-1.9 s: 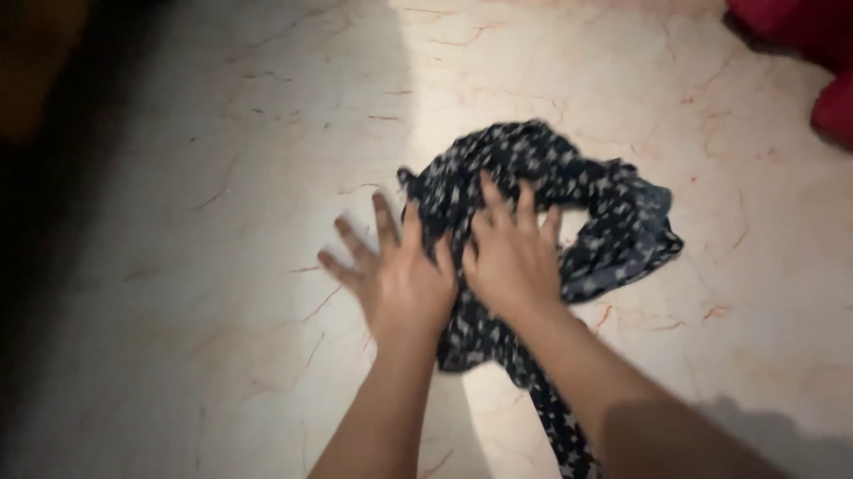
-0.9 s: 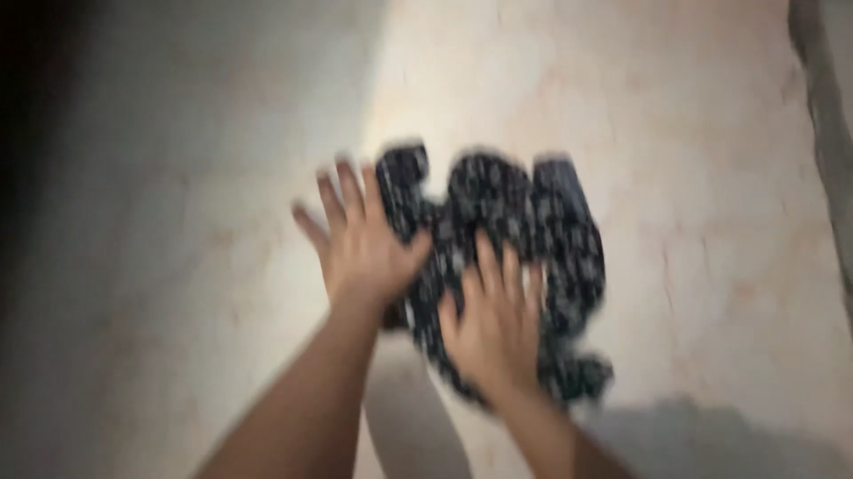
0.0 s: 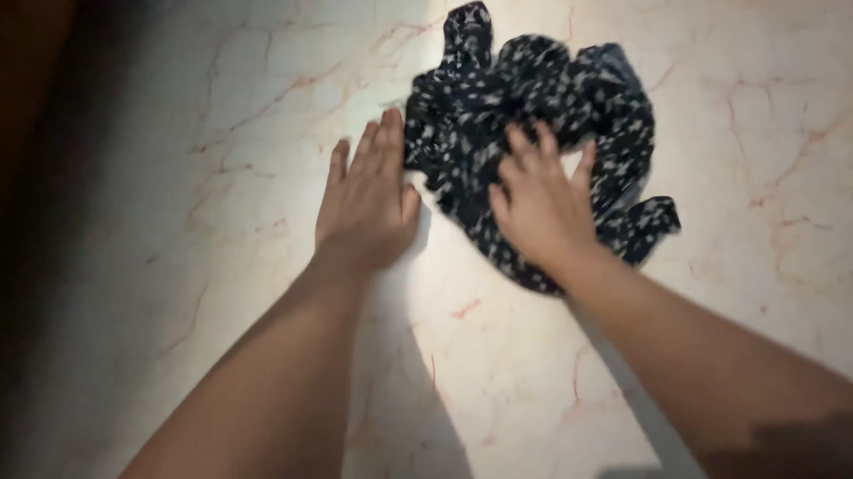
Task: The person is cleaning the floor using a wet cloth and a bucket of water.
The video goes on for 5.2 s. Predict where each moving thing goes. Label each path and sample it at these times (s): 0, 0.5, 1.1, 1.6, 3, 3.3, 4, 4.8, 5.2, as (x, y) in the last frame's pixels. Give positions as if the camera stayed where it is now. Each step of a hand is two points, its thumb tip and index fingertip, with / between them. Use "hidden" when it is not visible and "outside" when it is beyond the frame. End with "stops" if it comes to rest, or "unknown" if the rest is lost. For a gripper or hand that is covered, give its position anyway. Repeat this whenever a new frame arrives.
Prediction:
black cloth with white star print: (533, 144) (638, 351) (629, 288) (695, 394) outside outside (705, 400) (536, 351) (586, 278)
left hand: (410, 189)/(388, 111) (452, 204)/(440, 143) (457, 241)/(453, 180) (470, 237)/(458, 181) (743, 342)/(753, 259) (731, 345)/(748, 269) (446, 276)/(428, 206) (367, 262)/(380, 199) (360, 273)/(368, 212)
right hand: (494, 190)/(507, 169) (642, 392)/(666, 326) (532, 271)/(543, 195) (661, 438)/(702, 340) outside (786, 478)/outside (694, 327)/(778, 314) (523, 402)/(535, 336) (589, 212)/(631, 205)

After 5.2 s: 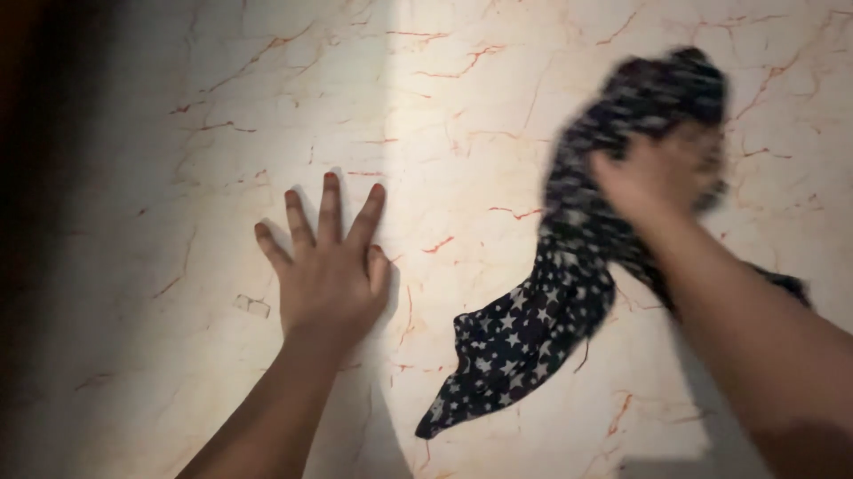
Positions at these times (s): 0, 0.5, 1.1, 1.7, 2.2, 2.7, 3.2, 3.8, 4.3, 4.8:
black cloth with white star print: (600, 226) (509, 285) (344, 259) (168, 376) (452, 176) (498, 179) (490, 146) (490, 150) (486, 201) (435, 297)
left hand: (376, 250)/(375, 188) (355, 251)/(313, 168) outside outside (215, 256)/(168, 187) (287, 102)/(253, 52) (286, 61)/(247, 7) (266, 114)/(220, 56) (259, 233)/(216, 153) (211, 234)/(185, 152)
right hand: (595, 158)/(636, 145) (496, 339)/(512, 287) (263, 318)/(289, 277) (58, 359)/(73, 285) (485, 157)/(530, 136) (476, 184)/(538, 180) (477, 101)/(530, 96) (474, 109)/(525, 89) (425, 145)/(449, 108) (443, 334)/(463, 302)

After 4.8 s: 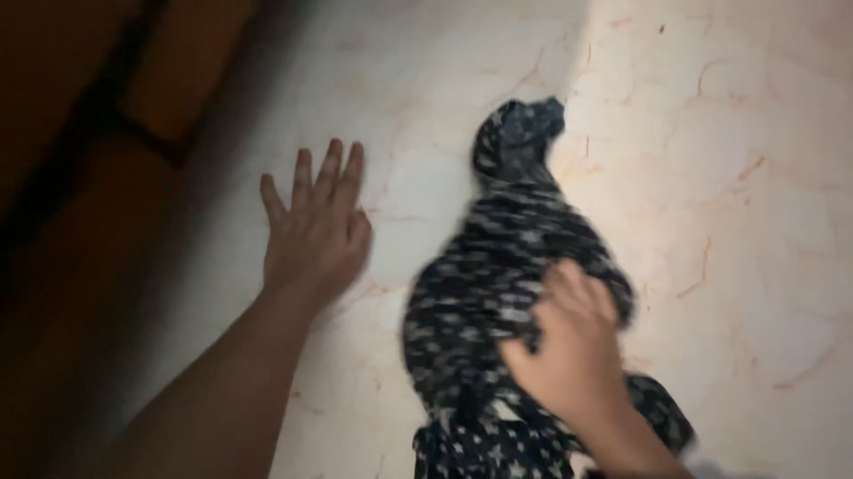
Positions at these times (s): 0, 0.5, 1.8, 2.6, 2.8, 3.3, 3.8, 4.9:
black cloth with white star print: (513, 306) (583, 228) (536, 209) (633, 262) (744, 279) (691, 225) (675, 228) (649, 206)
left hand: (356, 213)/(353, 149) (359, 221)/(352, 160) (361, 194)/(339, 139) (492, 196)/(489, 110) (532, 187)/(533, 111) (529, 214)/(525, 149) (541, 198)/(540, 132) (523, 187)/(509, 134)
right hand: (513, 340)/(537, 318) (560, 169)/(605, 151) (490, 208)/(538, 187) (621, 307)/(669, 295) (723, 324)/(732, 313) (662, 206)/(697, 220) (668, 185)/(716, 183) (628, 228)/(659, 208)

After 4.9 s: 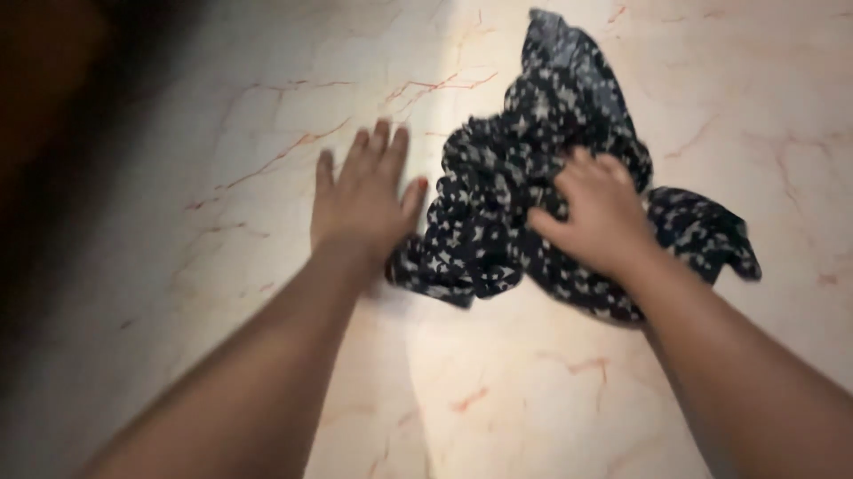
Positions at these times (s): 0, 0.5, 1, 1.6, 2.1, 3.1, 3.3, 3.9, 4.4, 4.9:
black cloth with white star print: (553, 193) (621, 227) (538, 143) (549, 244) (589, 191) (578, 222) (545, 204) (490, 256) (561, 169) (595, 221)
left hand: (421, 181)/(402, 125) (373, 220)/(346, 165) (375, 213)/(348, 154) (358, 194)/(353, 136) (369, 201)/(363, 148) (368, 195)/(357, 142) (368, 196)/(356, 144) (373, 191)/(363, 143) (382, 191)/(371, 141) (380, 183)/(367, 133)
right hand: (536, 217)/(564, 194) (595, 264)/(630, 260) (480, 143)/(521, 122) (537, 293)/(568, 266) (566, 162)/(610, 143) (551, 230)/(586, 204) (508, 191)/(545, 163) (468, 285)/(492, 244) (549, 165)/(585, 134) (540, 273)/(577, 235)

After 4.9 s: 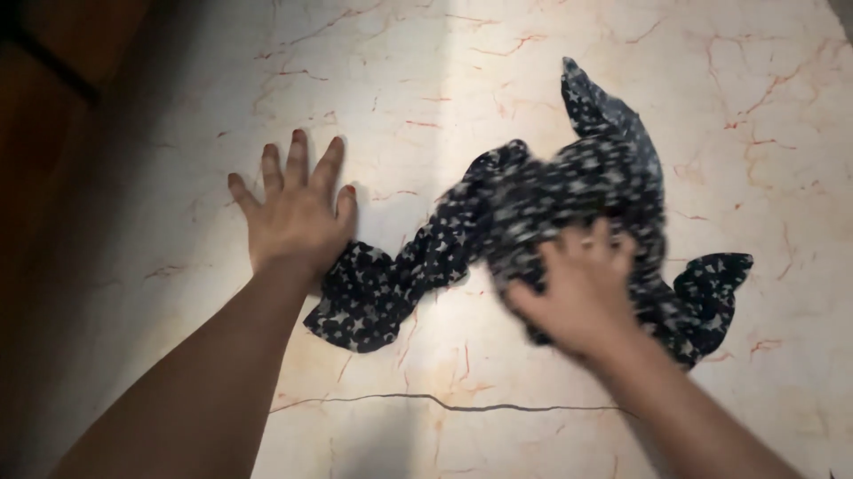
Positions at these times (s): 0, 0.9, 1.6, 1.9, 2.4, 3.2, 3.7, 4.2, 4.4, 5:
black cloth with white star print: (566, 233) (605, 150) (587, 284) (793, 322) outside (777, 379) outside outside (825, 425) (635, 221)
left hand: (349, 191)/(334, 138) (347, 190)/(333, 143) (445, 218)/(441, 175) (634, 240)/(624, 181) (777, 321)/(777, 248) (645, 286)/(663, 228) (647, 276)/(661, 221) (639, 260)/(646, 207) (635, 262)/(639, 209) (471, 160)/(443, 102)
right hand: (514, 286)/(549, 247) (598, 164)/(641, 152) (531, 324)/(558, 289) (778, 330)/(825, 313) outside (712, 342)/(744, 317) outside outside (734, 417)/(772, 418) (552, 214)/(586, 190)

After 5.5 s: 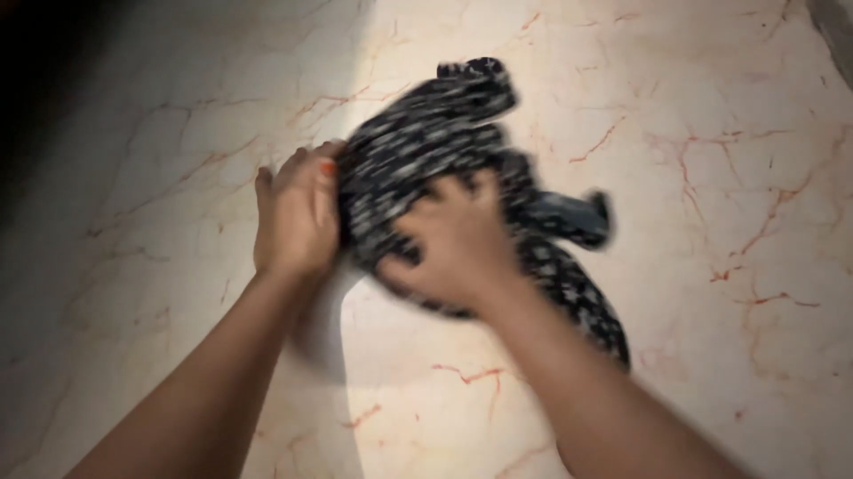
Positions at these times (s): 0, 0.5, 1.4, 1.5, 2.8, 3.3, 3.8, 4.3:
black cloth with white star print: (453, 193) (512, 296) (527, 304) (499, 365) (602, 383) (435, 465) (549, 461) (527, 351)
left hand: (328, 160)/(338, 143) (433, 329)/(394, 256) (387, 320)/(352, 251) (361, 344)/(366, 271) (343, 473)/(310, 393) (308, 454)/(236, 396) outside/(273, 414) (329, 458)/(303, 372)
right hand: (384, 267)/(403, 226) (508, 408)/(524, 379) (469, 349)/(479, 296) (459, 423)/(466, 367) (532, 347)/(581, 273) outside/(336, 438) outside/(589, 419) (443, 341)/(493, 258)

